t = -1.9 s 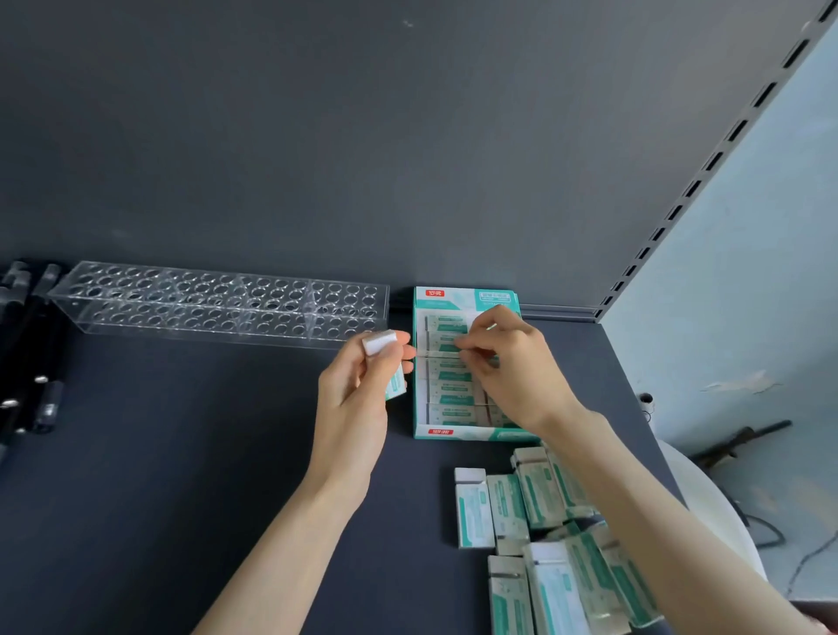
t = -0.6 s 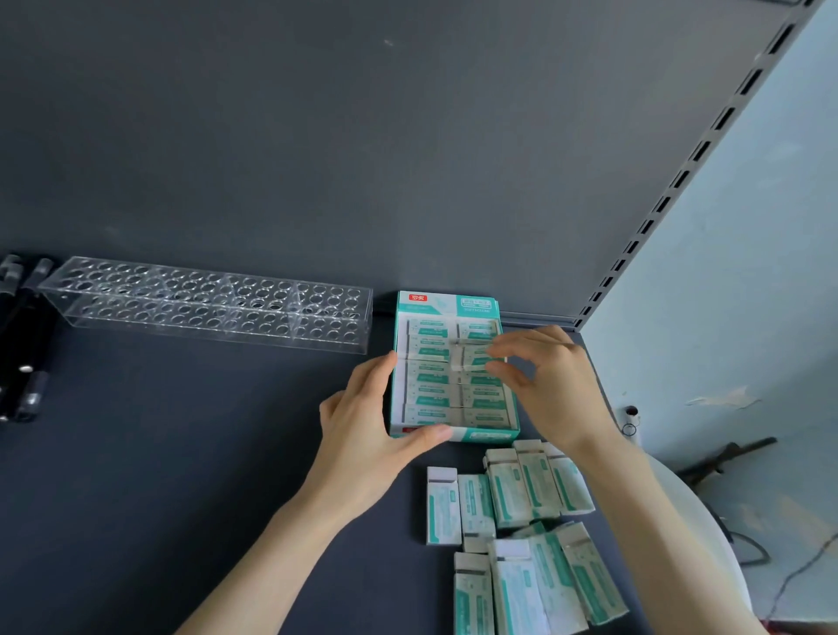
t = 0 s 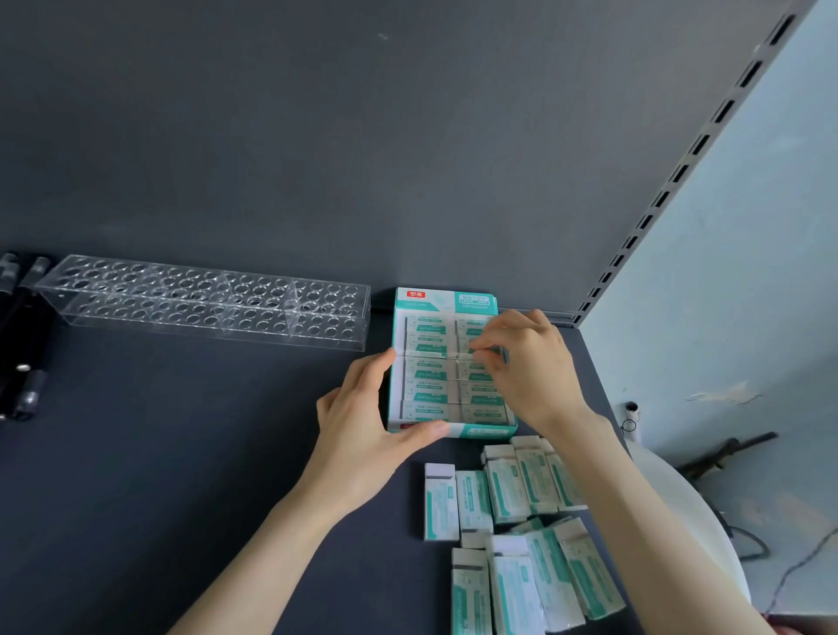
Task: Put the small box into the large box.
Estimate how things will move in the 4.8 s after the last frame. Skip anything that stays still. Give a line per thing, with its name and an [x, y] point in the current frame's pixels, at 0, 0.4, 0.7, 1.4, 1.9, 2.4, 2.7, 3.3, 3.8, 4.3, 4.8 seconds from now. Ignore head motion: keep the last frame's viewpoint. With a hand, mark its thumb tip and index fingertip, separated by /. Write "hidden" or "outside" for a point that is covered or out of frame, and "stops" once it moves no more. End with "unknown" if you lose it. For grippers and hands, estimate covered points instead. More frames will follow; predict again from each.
small white and teal eraser box: [588, 568] [588, 568] [588, 568] [592, 574] [525, 496] [448, 360] [423, 365] stops
small white and teal eraser box: [516, 584] [516, 584] [516, 584] [506, 569] [430, 477] [357, 370] [353, 366] [385, 377] [447, 392] [474, 371] [482, 371]
left hand: [447, 418]/[396, 332] [442, 431]/[409, 356] [523, 613]/[494, 529] [525, 606]/[517, 560] [486, 488]/[487, 484] [366, 354]/[373, 367] [357, 353]/[371, 346] [385, 367]/[384, 355] [431, 400]/[432, 375] [435, 416]/[404, 347] [437, 415]/[401, 347]
right hand: [484, 342]/[472, 342] [500, 384]/[492, 369] [553, 570]/[549, 529] [580, 585]/[598, 559] [528, 503]/[522, 482] [460, 367]/[462, 351] [437, 370]/[437, 358] [444, 357]/[432, 345] [463, 413]/[464, 388] [491, 374]/[481, 366] [480, 365]/[469, 363]

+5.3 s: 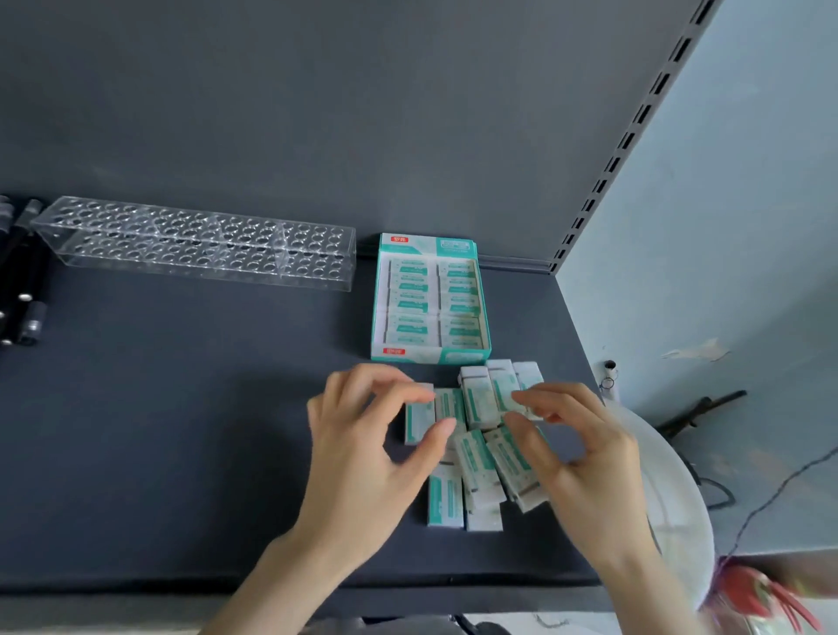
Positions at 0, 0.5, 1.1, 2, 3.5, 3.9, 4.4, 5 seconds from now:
small white and teal eraser box: [512, 463] [515, 462] [465, 357] [407, 318] stops
small white and teal eraser box: [479, 469] [473, 466] [394, 374] [333, 302] [446, 314] [457, 317] [460, 321] [462, 325]
left hand: [454, 419]/[438, 401] [487, 485]/[465, 446] [433, 366]/[440, 366] [339, 290]/[353, 280] [409, 335]/[386, 289] [414, 339]/[382, 281] [414, 339]/[380, 281] [422, 378]/[398, 354]
right hand: [507, 415]/[506, 401] [495, 474]/[504, 448] [457, 353]/[472, 347] [421, 321]/[411, 312] [464, 325]/[459, 306] [479, 321]/[474, 307] [460, 322]/[453, 314] [491, 378]/[488, 362]

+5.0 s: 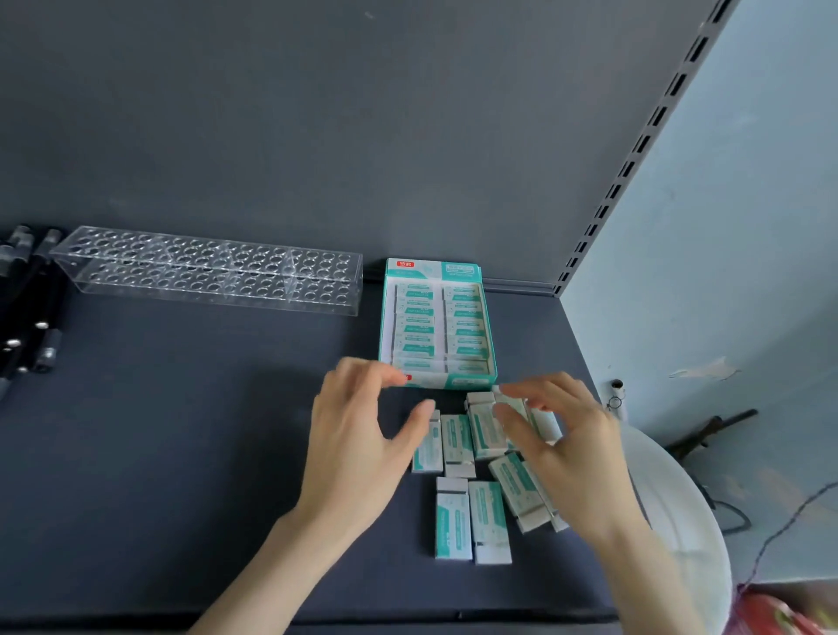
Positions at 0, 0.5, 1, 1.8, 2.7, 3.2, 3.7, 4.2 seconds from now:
small white and teal eraser box: [487, 426] [484, 417] [475, 423] [441, 382] [416, 362] stops
small white and teal eraser box: [428, 445] [417, 437] [412, 429] [368, 378] [365, 352] [422, 361] [455, 358] [468, 365]
left hand: [429, 406]/[405, 382] [436, 441]/[419, 404] [432, 422]/[437, 414] [420, 370]/[397, 365] [355, 334]/[363, 321] [398, 357]/[400, 340] [416, 370]/[396, 332] [408, 368]/[386, 331]
right hand: [498, 406]/[495, 390] [481, 436]/[489, 420] [469, 438]/[487, 421] [449, 396]/[455, 374] [428, 367]/[416, 362] [445, 357]/[443, 345] [474, 375]/[473, 352] [488, 372]/[474, 358]

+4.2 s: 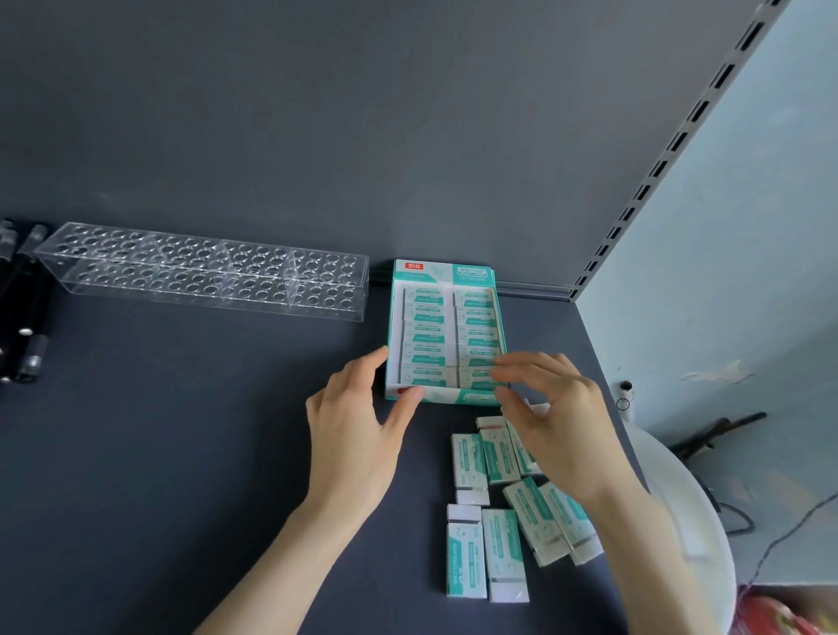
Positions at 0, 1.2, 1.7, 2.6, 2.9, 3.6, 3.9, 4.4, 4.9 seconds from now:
small white and teal eraser box: [572, 522] [575, 526] [593, 525] [444, 326] [426, 291] stops
small white and teal eraser box: [466, 551] [471, 559] [448, 526] [373, 331] [347, 319] [384, 316] [420, 329] [472, 300] [477, 295]
left hand: [418, 384]/[394, 342] [502, 587]/[478, 522] [473, 532]/[471, 517] [415, 326]/[415, 353] [351, 302]/[364, 298] [382, 309]/[378, 294] [413, 317]/[407, 315] [460, 379]/[405, 296] [455, 380]/[407, 298]
right hand: [503, 388]/[488, 372] [534, 535]/[558, 497] [574, 518]/[588, 525] [448, 340]/[459, 310] [434, 290]/[445, 273] [438, 290]/[431, 282] [430, 350]/[432, 315] [492, 304]/[485, 292] [483, 293]/[471, 290]

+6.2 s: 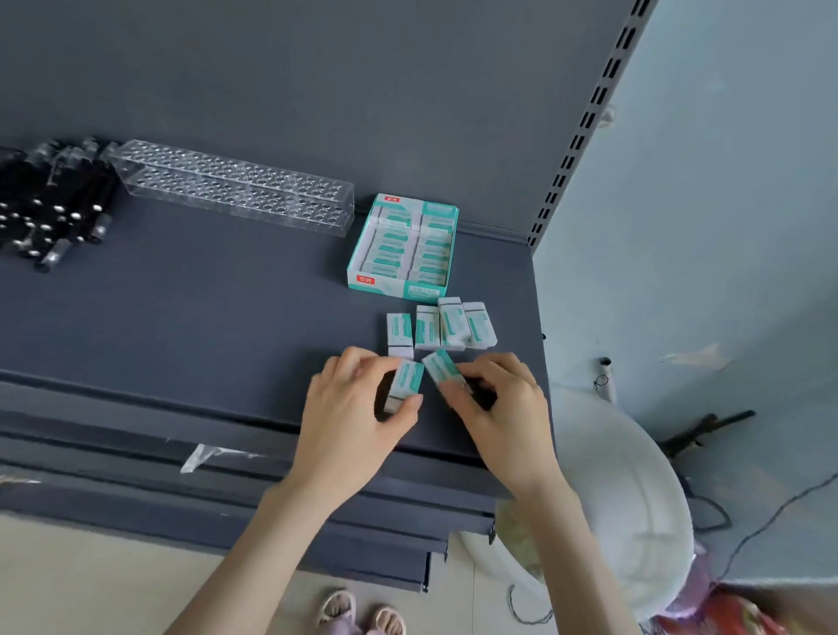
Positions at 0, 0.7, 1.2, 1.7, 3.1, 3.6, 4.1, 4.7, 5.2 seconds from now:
small white and teal eraser box: [448, 374] [451, 347] [381, 253] [389, 220] [393, 230] stops
small white and teal eraser box: [405, 386] [386, 350] [334, 254] [338, 241] [390, 243] [432, 238] stops
small white and teal eraser box: [399, 335] [399, 335] [399, 335] [399, 335] [399, 335] [399, 335] [399, 335] [398, 329] [381, 313]
left hand: [415, 396]/[400, 366] [384, 360]/[382, 342] [358, 252]/[351, 260] [347, 224]/[343, 232] [368, 229]/[374, 223] [394, 270]/[375, 224] [393, 271]/[369, 215] [421, 337]/[404, 301] [396, 326]/[391, 289]
right hand: [444, 376]/[450, 367] [444, 353]/[456, 323] [379, 261]/[399, 242] [404, 221]/[409, 213] [397, 254]/[394, 228] [442, 242]/[441, 233] [443, 235]/[435, 232] [444, 319]/[465, 301] [452, 304]/[455, 307]

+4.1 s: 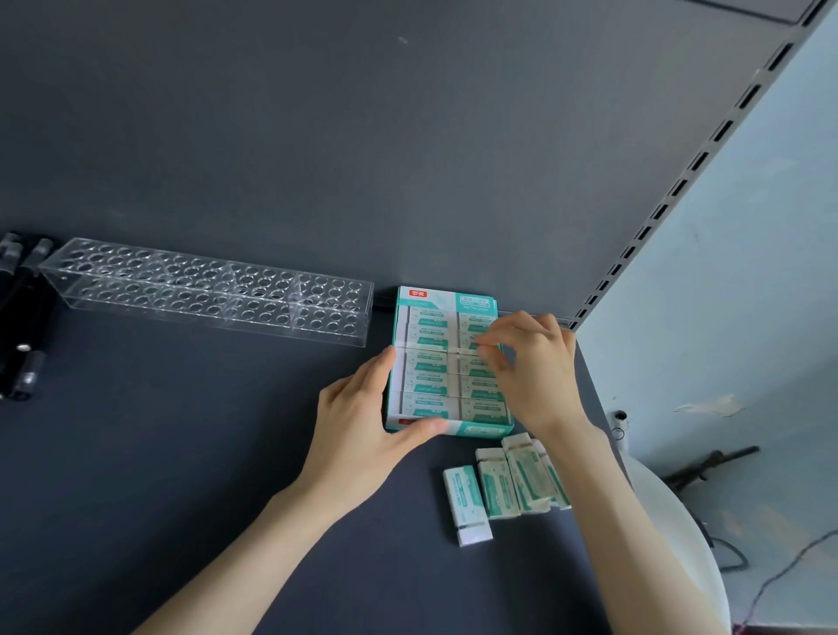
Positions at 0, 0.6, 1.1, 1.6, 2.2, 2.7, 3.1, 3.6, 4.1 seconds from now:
small white and teal eraser box: [528, 471] [531, 471] [532, 467] [484, 447] [432, 355] [428, 357] stops
small white and teal eraser box: [467, 504] [469, 502] [452, 494] [412, 439] [339, 368] [363, 350] [410, 371] [474, 373] [479, 365]
left hand: [449, 414]/[404, 333] [505, 518]/[465, 452] [468, 501]/[462, 458] [457, 411]/[450, 418] [356, 356]/[358, 347] [363, 358]/[368, 329] [396, 373]/[400, 355] [435, 412]/[398, 341] [438, 413]/[401, 344]
right hand: [488, 342]/[476, 336] [517, 470]/[536, 439] [534, 460]/[530, 454] [491, 413]/[475, 435] [443, 362]/[443, 342] [441, 359]/[430, 352] [436, 368]/[433, 346] [486, 383]/[488, 353] [485, 372]/[479, 355]

